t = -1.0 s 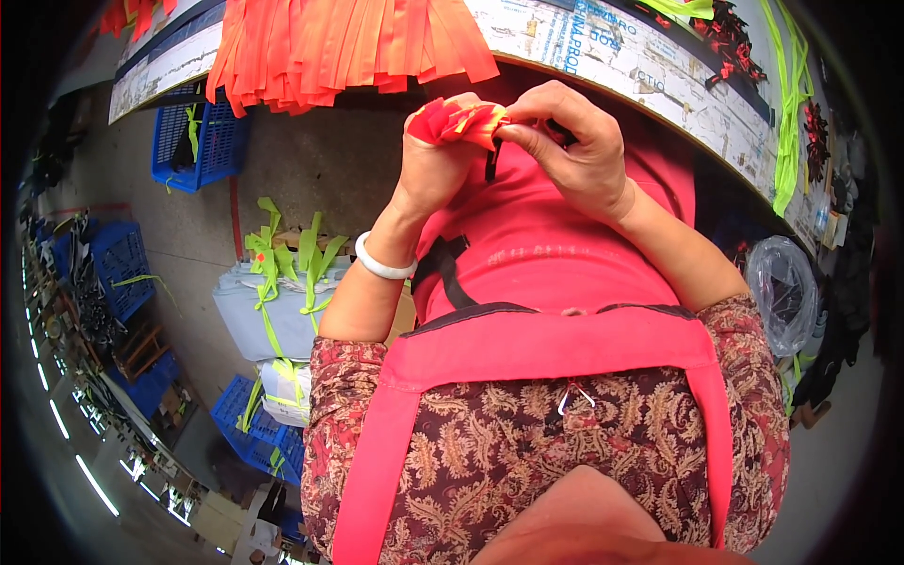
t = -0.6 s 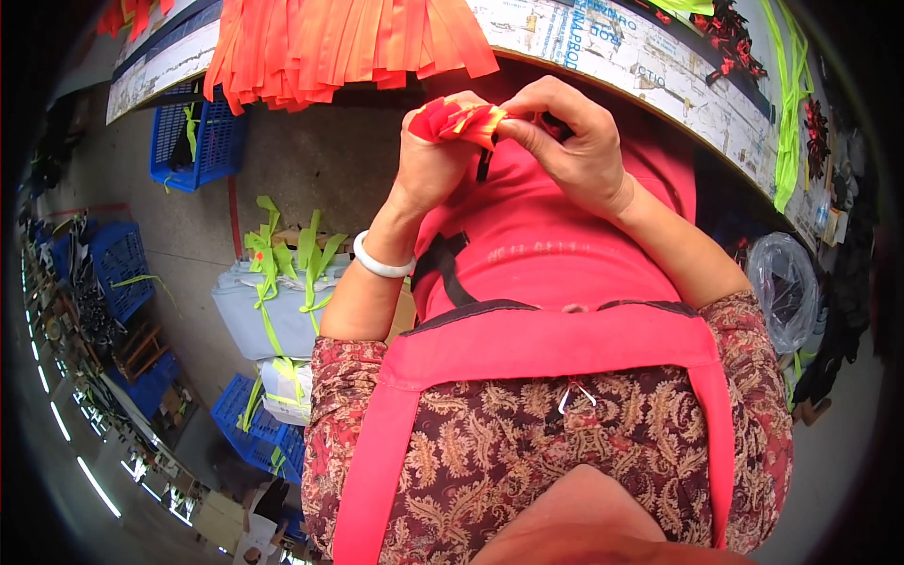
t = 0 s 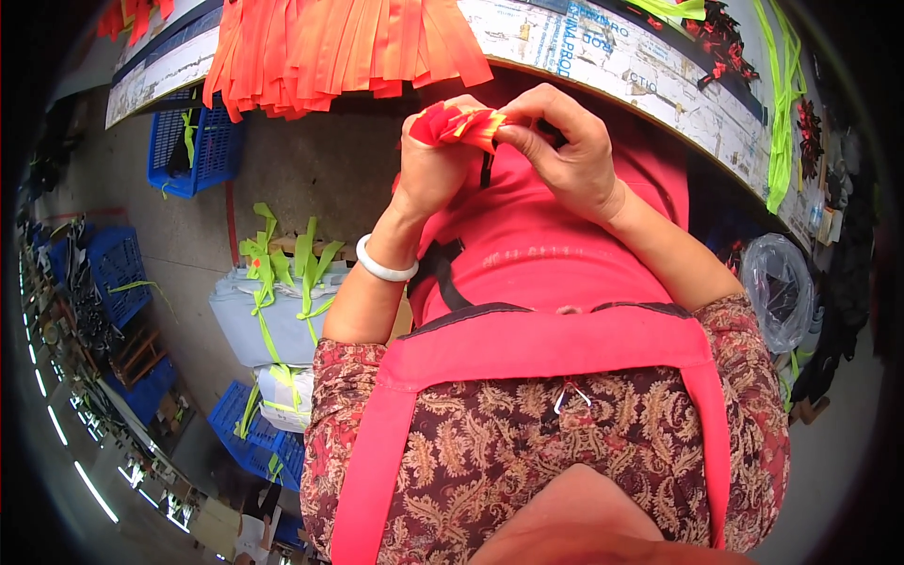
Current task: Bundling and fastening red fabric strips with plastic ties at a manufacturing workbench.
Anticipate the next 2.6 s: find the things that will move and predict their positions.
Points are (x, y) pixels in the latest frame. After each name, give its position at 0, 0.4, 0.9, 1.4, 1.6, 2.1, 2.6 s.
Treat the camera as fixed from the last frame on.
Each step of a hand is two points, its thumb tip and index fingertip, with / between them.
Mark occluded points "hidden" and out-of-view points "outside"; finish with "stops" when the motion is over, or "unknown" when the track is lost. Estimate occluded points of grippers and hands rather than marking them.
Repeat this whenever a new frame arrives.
bunch of red fabric strips: (456, 127) (464, 118) (472, 121) (437, 108) (350, 118) (402, 109) (437, 99)
red fabric strip with black tab: hidden hidden hidden (489, 133) outside hidden hidden
left hand: (485, 130)/(497, 122) (488, 126)/(498, 114) (495, 135)/(501, 114) (481, 116)/(482, 108) (387, 92)/(389, 80) (443, 91)/(448, 82) (471, 98)/(468, 97)
right hand: (503, 134)/(505, 119) (506, 127)/(510, 113) (505, 126)/(508, 114) (479, 153)/(469, 141) (454, 25)/(440, 15) (442, 45)/(432, 41) (476, 76)/(469, 68)

